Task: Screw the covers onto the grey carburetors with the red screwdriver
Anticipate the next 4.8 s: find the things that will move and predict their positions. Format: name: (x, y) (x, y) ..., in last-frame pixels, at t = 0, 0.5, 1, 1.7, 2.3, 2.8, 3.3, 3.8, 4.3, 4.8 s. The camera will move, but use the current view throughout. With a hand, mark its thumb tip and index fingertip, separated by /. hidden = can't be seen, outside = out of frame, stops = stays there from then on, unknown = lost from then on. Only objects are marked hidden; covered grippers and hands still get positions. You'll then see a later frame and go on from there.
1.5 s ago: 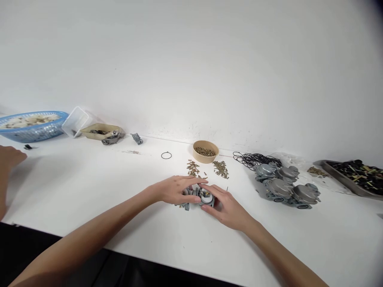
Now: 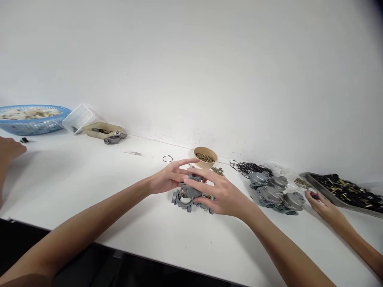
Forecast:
grey domed carburetor cover: (193, 187) (187, 187) (186, 194) stops
left hand: (188, 178)/(199, 159) (173, 157)/(177, 159) (179, 182)/(188, 177) (192, 182)/(191, 183) (178, 164)/(178, 165) (177, 184)/(181, 189) (181, 198)/(180, 200) (179, 191)/(176, 199) (179, 193)/(179, 201) (182, 194)/(182, 200)
right hand: (197, 197)/(184, 181) (183, 193)/(180, 176) (188, 179)/(185, 171) (200, 181)/(195, 184) (198, 179)/(194, 182) (198, 187)/(193, 191) (197, 186)/(195, 192) (196, 183)/(192, 183) (195, 185)/(194, 186) (195, 186)/(193, 189)

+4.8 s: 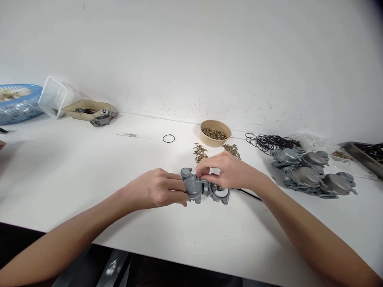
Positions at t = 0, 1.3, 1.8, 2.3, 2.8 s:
red screwdriver: (241, 190) (242, 141) (224, 152) (214, 195) (231, 173)
left hand: (186, 192)/(186, 200) (186, 204)/(198, 184) (188, 200)/(197, 184) (192, 197)/(197, 183) (193, 195)/(200, 177)
right hand: (204, 177)/(201, 181) (237, 150)/(246, 110) (218, 164)/(228, 129) (211, 193)/(207, 196) (219, 182)/(233, 160)

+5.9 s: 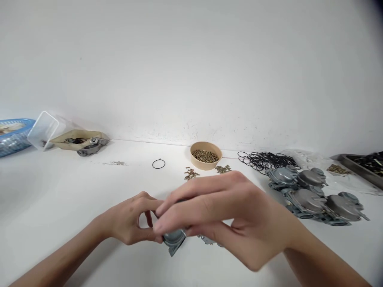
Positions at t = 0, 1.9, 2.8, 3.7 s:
red screwdriver: hidden (168, 214) (173, 202) (175, 196)
right hand: (190, 216)/(159, 229) (173, 213)/(138, 205) (175, 205)/(148, 182) (175, 201)/(151, 172)

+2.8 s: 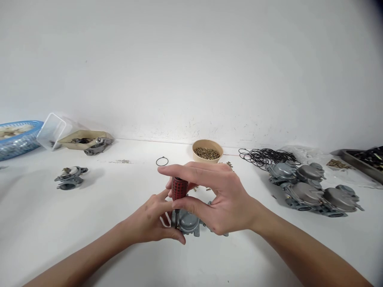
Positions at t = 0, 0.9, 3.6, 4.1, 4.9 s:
red screwdriver: (179, 191) (181, 187) (178, 212) (180, 201) (181, 197)
left hand: (183, 243)/(188, 206) (179, 239)/(190, 214) unknown
right hand: (180, 195)/(158, 174) (181, 192)/(160, 166) (180, 212)/(149, 204) (180, 208)/(152, 192) (179, 210)/(154, 190)

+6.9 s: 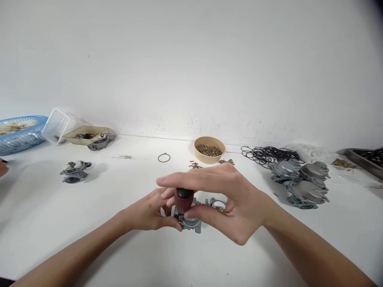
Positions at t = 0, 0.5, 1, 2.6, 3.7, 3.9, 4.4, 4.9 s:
grey carburetor: (190, 223) (190, 219) (189, 218) (199, 265) (350, 213) (345, 208) (342, 204) (342, 204)
grey carburetor: (75, 171) (75, 171) (75, 171) (75, 171) (75, 171) (75, 171) outside (121, 190)
grey domed carburetor cover: (191, 220) (191, 214) (189, 214) (203, 269) (359, 206) (350, 201) (345, 197) (345, 197)
red screwdriver: (184, 202) (191, 186) (235, 179) (224, 184) stops
left hand: (183, 231)/(190, 211) (181, 230)/(192, 210) (179, 231)/(193, 210) (194, 264)/(197, 238) (90, 139)/(82, 135) (97, 149)/(83, 147) (94, 165)/(85, 161) (143, 179)/(146, 171)
right hand: (189, 203)/(158, 188) (182, 207)/(181, 175) (236, 177)/(244, 174) outside/(197, 238) (332, 194)/(365, 194) (328, 194)/(355, 190) (338, 191)/(372, 189) (301, 176)/(320, 158)

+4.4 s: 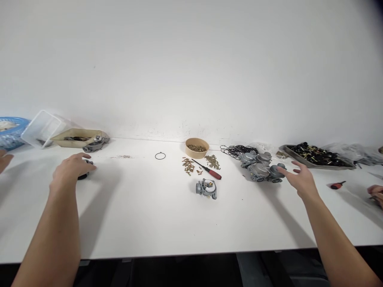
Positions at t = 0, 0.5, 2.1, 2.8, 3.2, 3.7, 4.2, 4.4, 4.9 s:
grey carburetor: (84, 170) (153, 163) (188, 190) stops
pair of grey carburetor covers: (95, 144) (95, 144) (95, 144) (103, 142) (105, 140) (109, 137) (111, 139) (118, 131) (193, 160)
left hand: (99, 163)/(90, 159) (151, 169)/(153, 162) (185, 197)/(191, 175) (49, 155)/(37, 160) (115, 139)/(112, 135) (117, 137)/(113, 134) (123, 138)/(118, 138) (129, 133)/(122, 132) (201, 158)/(202, 156)
right hand: (274, 167)/(289, 164) (250, 152)/(257, 142) (210, 197)/(200, 187) (209, 200)/(199, 181) (209, 200)/(199, 181) (211, 202)/(201, 179) (211, 202)/(201, 178) (212, 198)/(203, 176) (216, 172)/(226, 147)

